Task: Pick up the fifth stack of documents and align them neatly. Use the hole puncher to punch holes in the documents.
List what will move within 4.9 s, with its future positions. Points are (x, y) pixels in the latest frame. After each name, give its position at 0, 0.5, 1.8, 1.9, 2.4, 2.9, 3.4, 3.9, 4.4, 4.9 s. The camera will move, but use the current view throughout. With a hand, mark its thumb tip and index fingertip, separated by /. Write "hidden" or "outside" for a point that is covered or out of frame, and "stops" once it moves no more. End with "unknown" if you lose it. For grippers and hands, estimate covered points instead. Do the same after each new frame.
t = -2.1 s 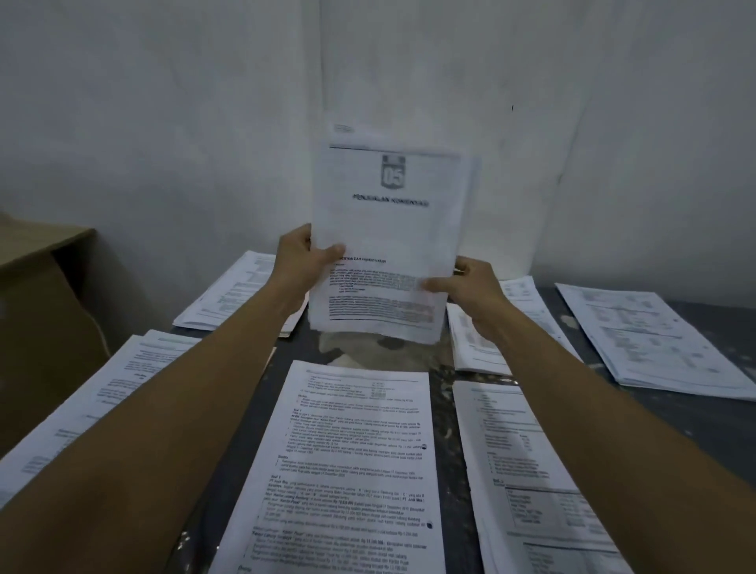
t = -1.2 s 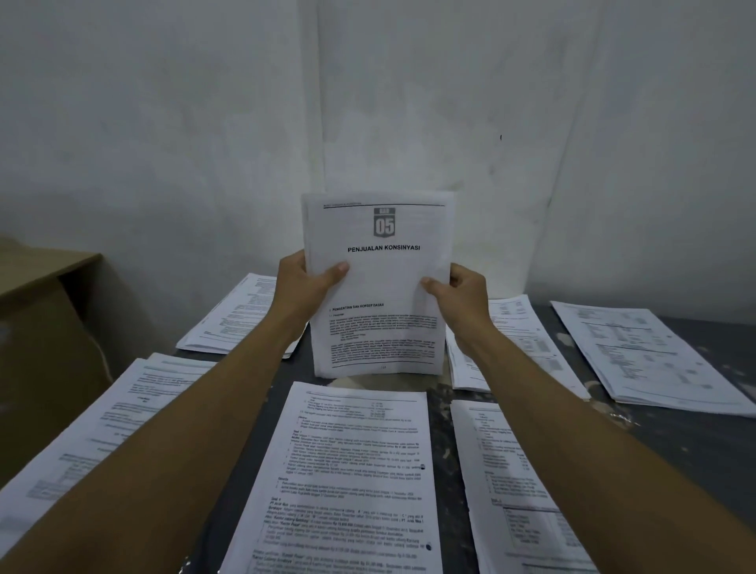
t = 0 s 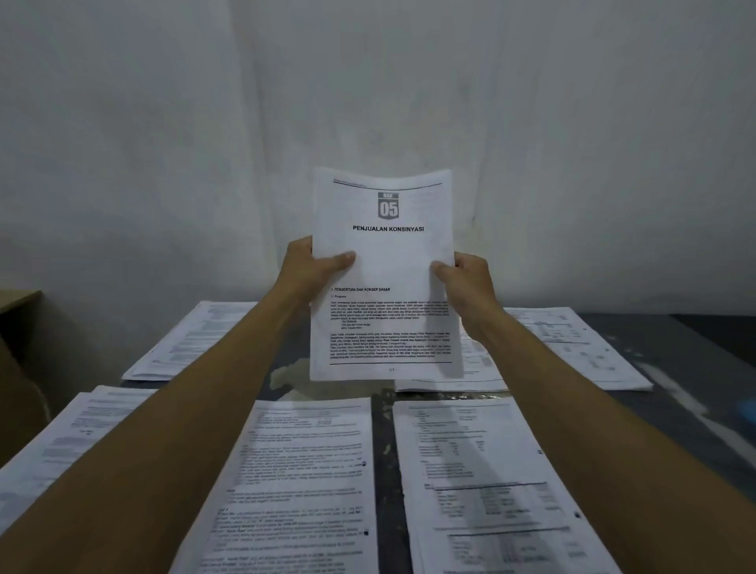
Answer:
paper stack with 05 title page: (385, 276) (535, 325) (744, 418) (753, 420) outside outside outside outside outside outside
blue hole puncher: (748, 412) (748, 412) outside outside outside outside outside outside outside outside
left hand: (354, 256)/(345, 248) (496, 292)/(492, 285) (687, 387)/(677, 377) (695, 388)/(680, 379) (715, 398)/(714, 388) (729, 408)/(714, 399) (717, 409)/(715, 401) (706, 409)/(714, 400) (708, 409)/(717, 401) (707, 409)/(707, 401)
right hand: (437, 268)/(430, 274) (586, 308)/(582, 306) outside outside outside outside outside outside outside outside

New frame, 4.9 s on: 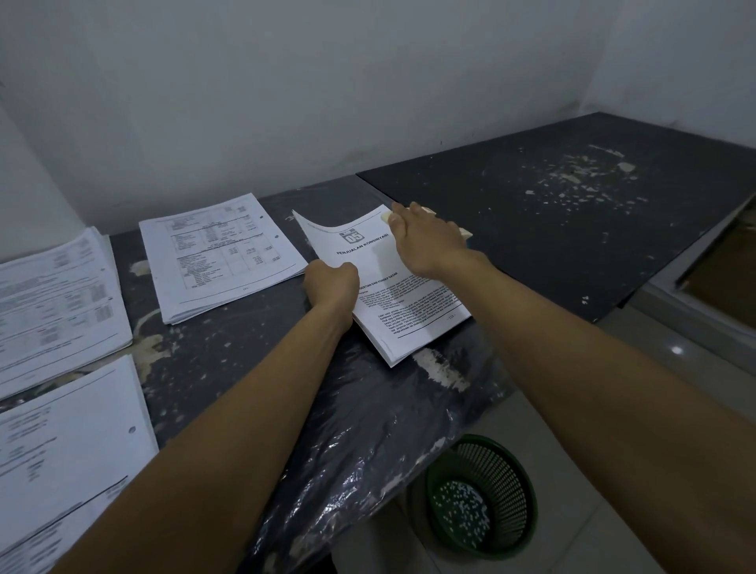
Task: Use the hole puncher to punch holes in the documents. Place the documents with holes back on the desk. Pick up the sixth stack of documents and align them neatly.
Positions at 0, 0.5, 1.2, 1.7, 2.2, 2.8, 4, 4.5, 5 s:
paper stack with 05 title page: (390, 282) (385, 283) (379, 279) (273, 266) outside outside outside stops
left hand: (343, 275)/(343, 266) (345, 277)/(349, 265) (324, 272)/(330, 253) (201, 241)/(195, 217) outside outside outside unknown
right hand: (399, 224)/(398, 204) (388, 247)/(397, 218) (403, 188)/(401, 215) (325, 186)/(334, 181) (42, 241)/(24, 239) outside outside outside outside

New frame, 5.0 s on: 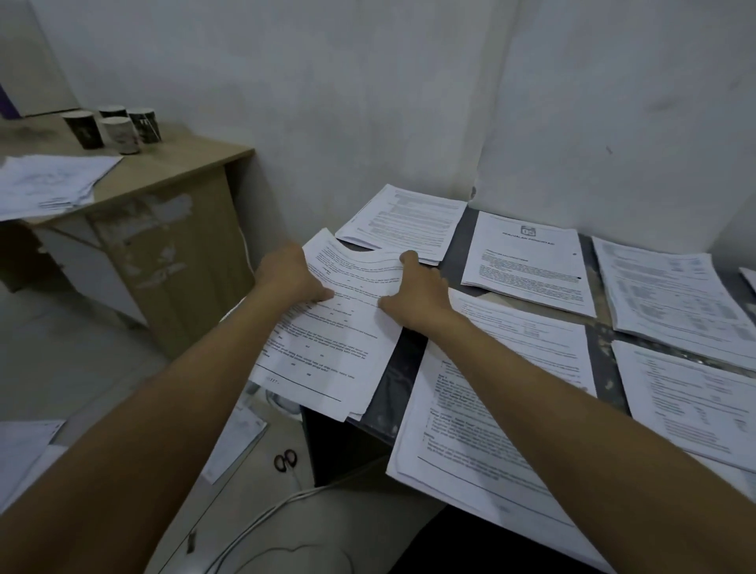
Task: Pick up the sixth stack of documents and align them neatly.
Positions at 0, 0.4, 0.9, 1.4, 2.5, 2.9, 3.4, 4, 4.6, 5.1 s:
paper stack with printed exercise page: (331, 325) (325, 325) (377, 240) (729, 202) outside outside outside outside outside outside
left hand: (336, 292)/(304, 268) (334, 290)/(302, 271) (335, 203)/(327, 195) (530, 167)/(524, 147) outside outside outside outside outside outside
right hand: (383, 298)/(399, 266) (361, 299)/(384, 282) (423, 220)/(429, 201) (677, 180)/(682, 144) outside outside outside outside outside outside

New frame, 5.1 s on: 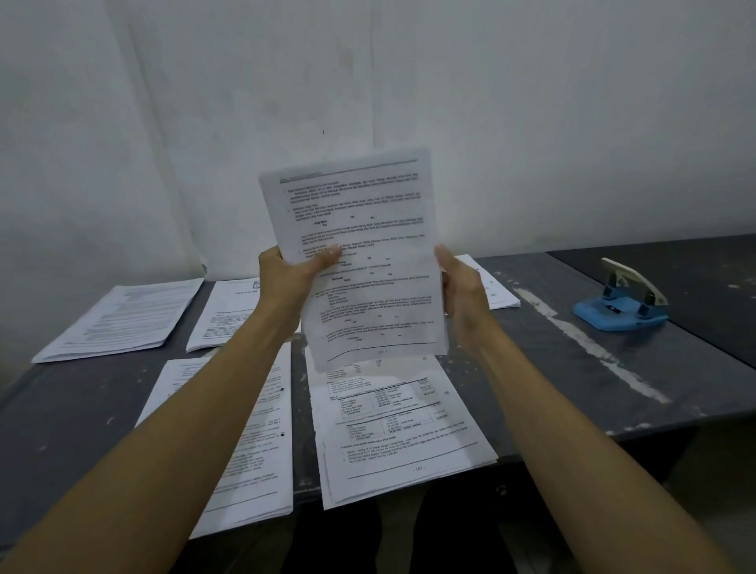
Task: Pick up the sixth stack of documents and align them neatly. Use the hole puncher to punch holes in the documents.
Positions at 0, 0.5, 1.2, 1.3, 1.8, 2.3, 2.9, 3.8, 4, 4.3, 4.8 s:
paper stack with printed exercise page: (360, 258) (428, 249) (532, 275) (534, 275) (532, 279) (535, 276) (531, 284) (543, 267) (541, 265) (545, 262) (552, 309)
left hand: (342, 251)/(328, 242) (413, 243)/(399, 232) (516, 273)/(504, 259) (515, 272)/(503, 258) (515, 270)/(504, 253) (521, 254)/(505, 235) (517, 257)/(504, 240) (524, 239)/(516, 231) (524, 237)/(515, 231) (526, 241)/(518, 232) (524, 290)/(516, 282)
right hand: (428, 250)/(412, 262) (475, 299)/(472, 288) (576, 316)/(593, 301) (573, 300)/(596, 284) (579, 265)/(589, 262) (585, 245)/(592, 245) (578, 265)/(578, 260) (599, 237)/(580, 247) (599, 238)/(577, 254) (602, 235)/(581, 249) (612, 235)/(608, 244)

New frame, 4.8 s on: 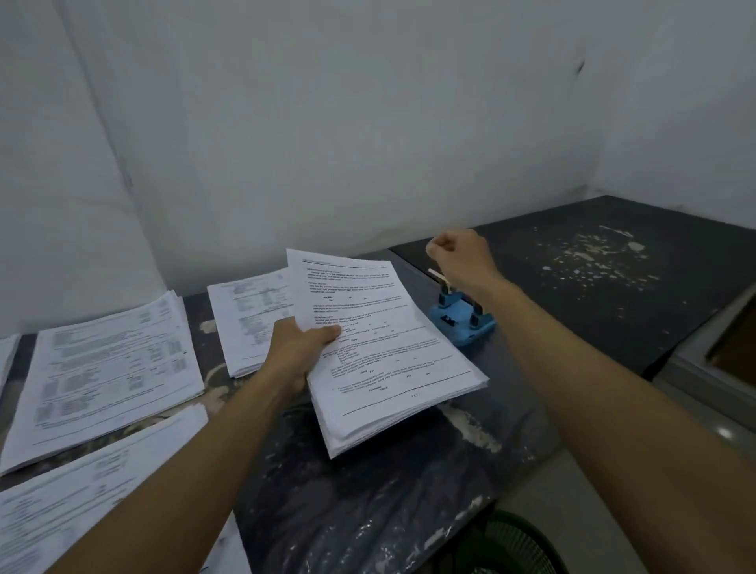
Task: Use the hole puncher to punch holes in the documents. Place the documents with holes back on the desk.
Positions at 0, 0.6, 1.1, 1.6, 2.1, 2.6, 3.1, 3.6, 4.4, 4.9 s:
paper stack with printed exercise page: (378, 348) (412, 360) (424, 357) (428, 354) (428, 352) (422, 352) (423, 354) (423, 351) (392, 338) (360, 307)
left hand: (341, 329)/(334, 317) (385, 337)/(377, 327) (403, 341)/(396, 328) (407, 338)/(399, 328) (406, 338)/(400, 327) (405, 339)/(402, 326) (407, 337)/(403, 323) (405, 334)/(403, 325) (370, 322)/(358, 314) (339, 297)/(327, 291)
right hand: (431, 246)/(430, 256) (439, 266)/(441, 290) (433, 267)/(437, 278) (433, 272)/(435, 283) (430, 280)/(430, 301) (422, 292)/(423, 293) (416, 302)/(423, 287) (418, 272)/(424, 297) (421, 268)/(427, 276) (410, 251)/(423, 247)

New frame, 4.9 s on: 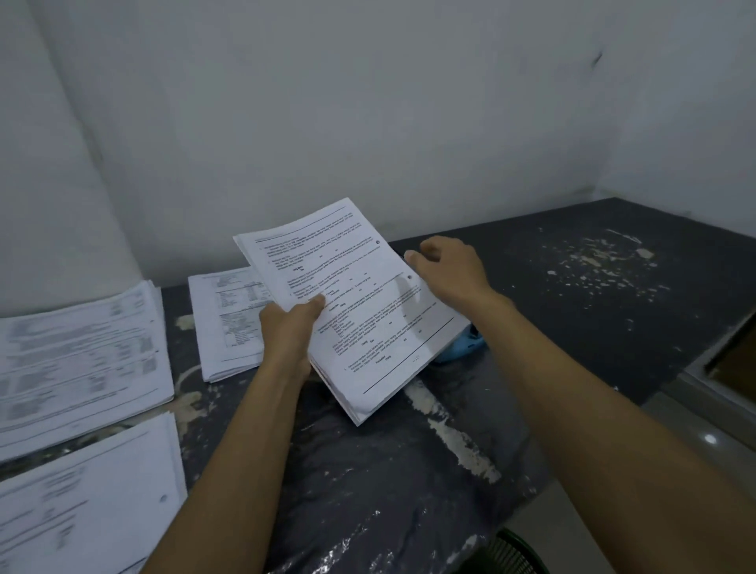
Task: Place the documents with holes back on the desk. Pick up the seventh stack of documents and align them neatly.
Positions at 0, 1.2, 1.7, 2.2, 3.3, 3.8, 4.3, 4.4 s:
paper stack with printed exercise page: (351, 307) outside outside outside outside stops
left hand: (326, 298)/(313, 290) outside unknown
right hand: (407, 250)/(422, 245) outside outside unknown

